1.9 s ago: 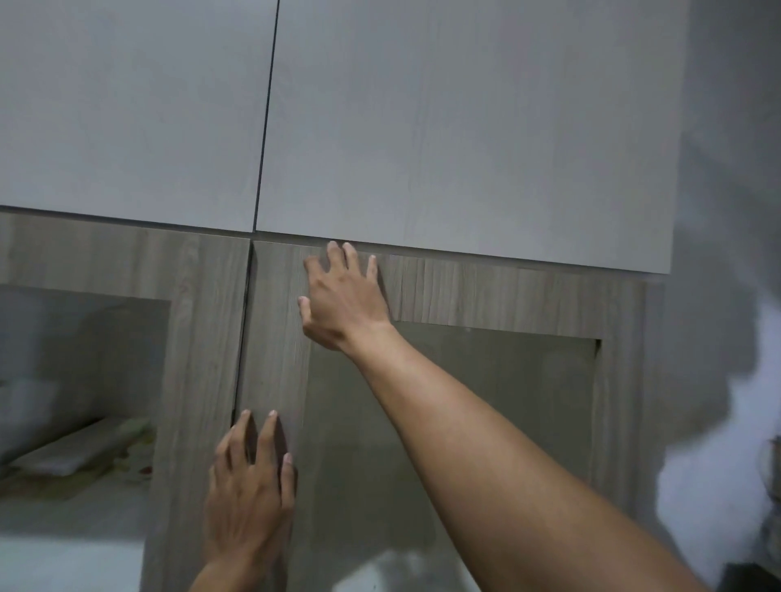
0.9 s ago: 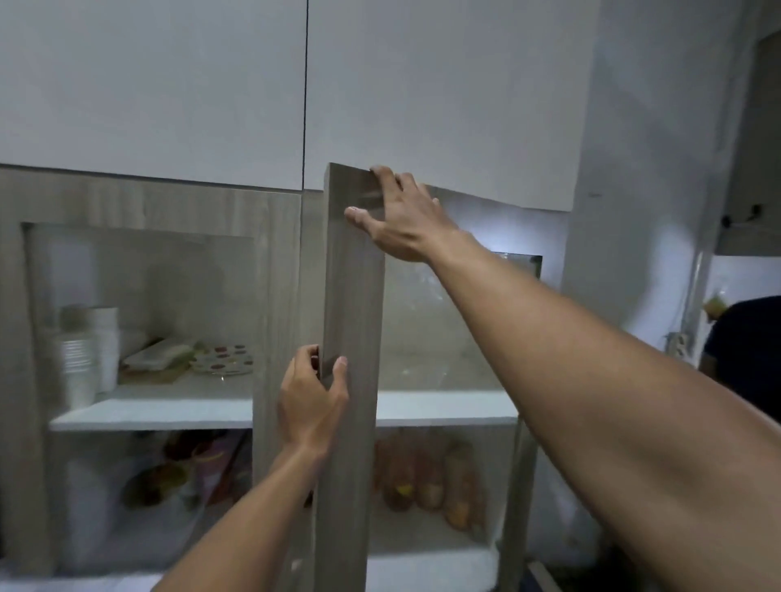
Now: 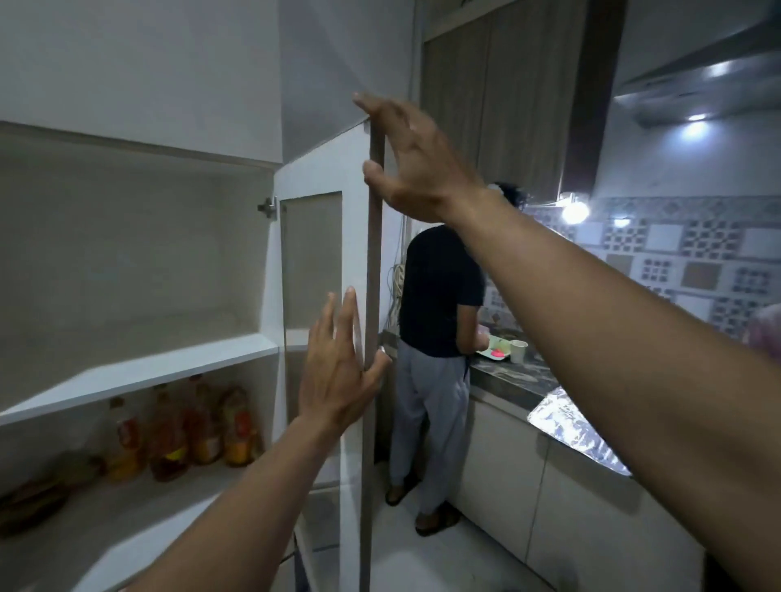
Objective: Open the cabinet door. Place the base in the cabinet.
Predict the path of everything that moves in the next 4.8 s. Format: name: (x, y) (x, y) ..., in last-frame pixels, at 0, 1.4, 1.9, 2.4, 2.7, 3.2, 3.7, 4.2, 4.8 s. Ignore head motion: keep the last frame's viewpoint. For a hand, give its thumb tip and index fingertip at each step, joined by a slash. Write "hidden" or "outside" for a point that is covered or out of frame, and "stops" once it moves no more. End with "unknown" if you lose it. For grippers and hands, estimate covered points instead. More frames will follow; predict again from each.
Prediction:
wood-framed glass cabinet door: (323, 360) (410, 327) (281, 325) stops
left hand: (383, 347)/(347, 286) (472, 290)/(452, 257) (288, 306)/(270, 270) outside outside unknown
right hand: (365, 165)/(361, 104) (487, 194)/(483, 156) (327, 244)/(318, 213) (35, 340)/(20, 294) outside outside outside outside outside

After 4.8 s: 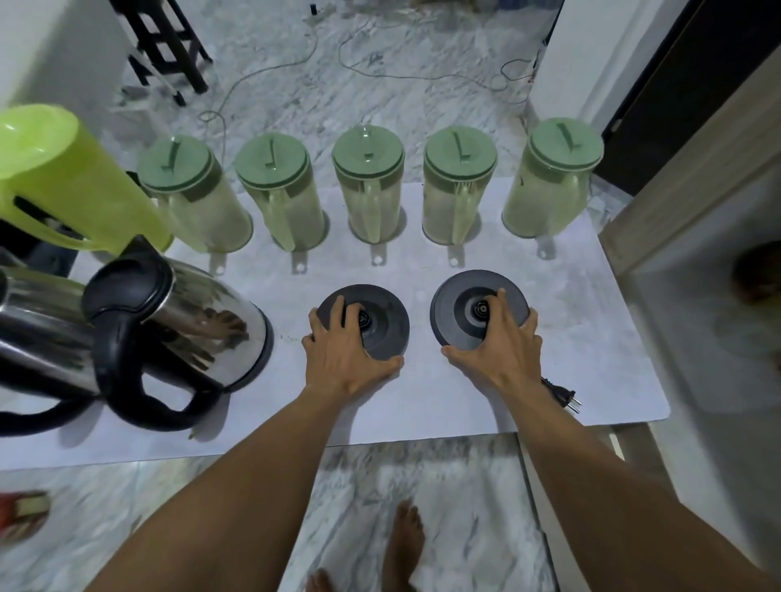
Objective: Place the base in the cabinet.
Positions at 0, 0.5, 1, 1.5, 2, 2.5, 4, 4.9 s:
round black kettle base: (364, 323) (366, 309) (428, 295) hidden hidden hidden hidden hidden
round black kettle base: (478, 311) (500, 312) (696, 414) hidden hidden hidden hidden hidden
left hand: (402, 360)/(358, 309) (404, 353)/(358, 293) (453, 399)/(422, 263) unknown
right hand: (445, 350)/(494, 297) (458, 352)/(514, 298) (576, 459)/(715, 414) unknown

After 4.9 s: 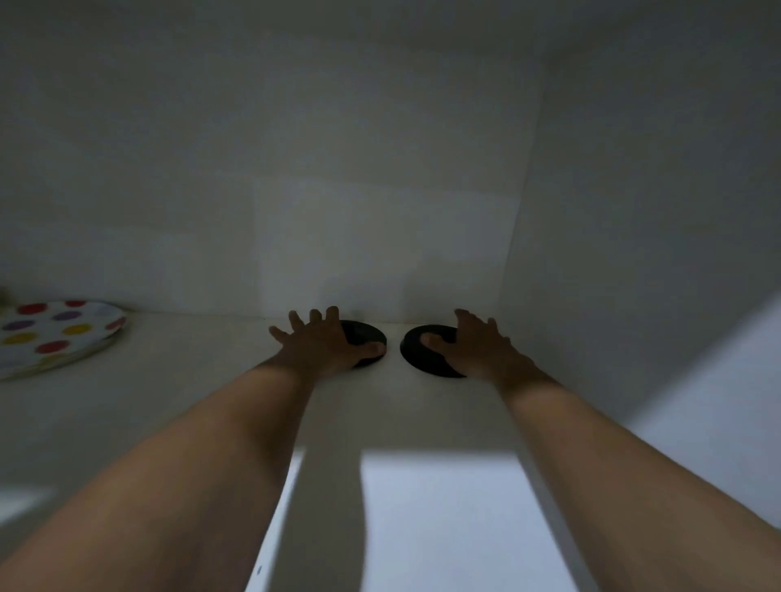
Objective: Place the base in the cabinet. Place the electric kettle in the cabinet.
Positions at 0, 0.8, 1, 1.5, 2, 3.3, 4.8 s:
right hand: (422, 333)/(459, 307) (209, 578)/(431, 313) unknown

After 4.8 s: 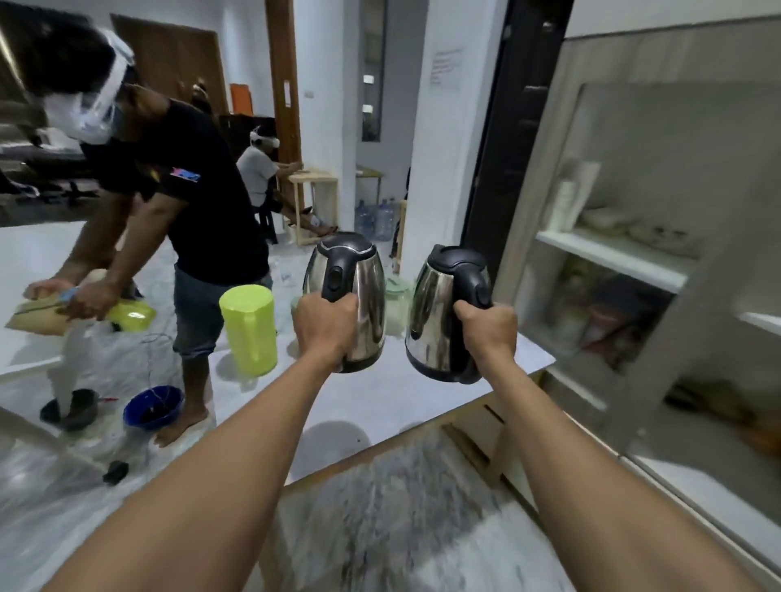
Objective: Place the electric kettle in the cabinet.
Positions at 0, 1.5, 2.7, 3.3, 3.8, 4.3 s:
steel electric kettle with steel lid: (345, 299) outside outside outside outside outside
steel electric kettle with black lid: (449, 314) outside outside outside outside outside
left hand: (351, 298)/(347, 314) outside outside outside outside outside
right hand: (458, 304)/(463, 317) outside outside outside outside outside

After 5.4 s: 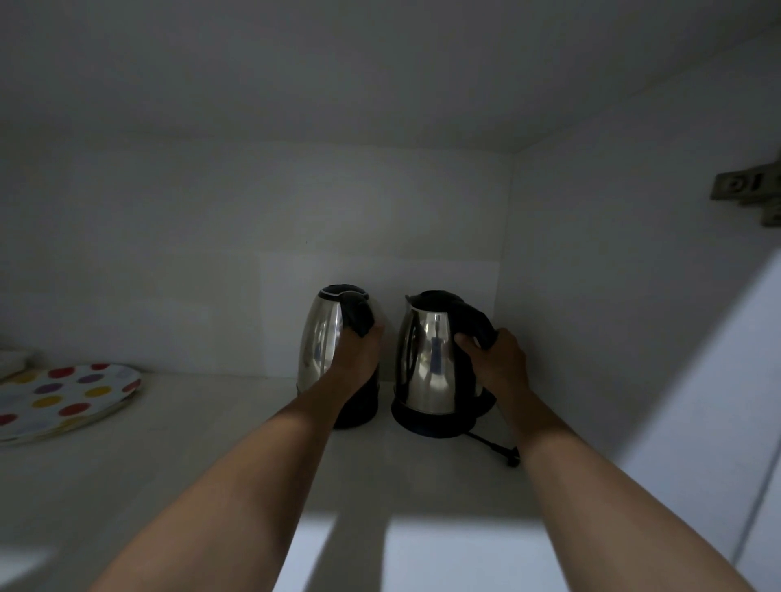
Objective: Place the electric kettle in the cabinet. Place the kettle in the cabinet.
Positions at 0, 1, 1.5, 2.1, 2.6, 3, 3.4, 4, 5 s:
steel electric kettle with steel lid: (338, 352) (351, 337) stops
left hand: (378, 322)/(378, 330) (351, 319)/(330, 309) (68, 449)/(80, 378) unknown
right hand: (459, 335)/(480, 346) (435, 317)/(473, 284) (252, 416)/(340, 339) unknown

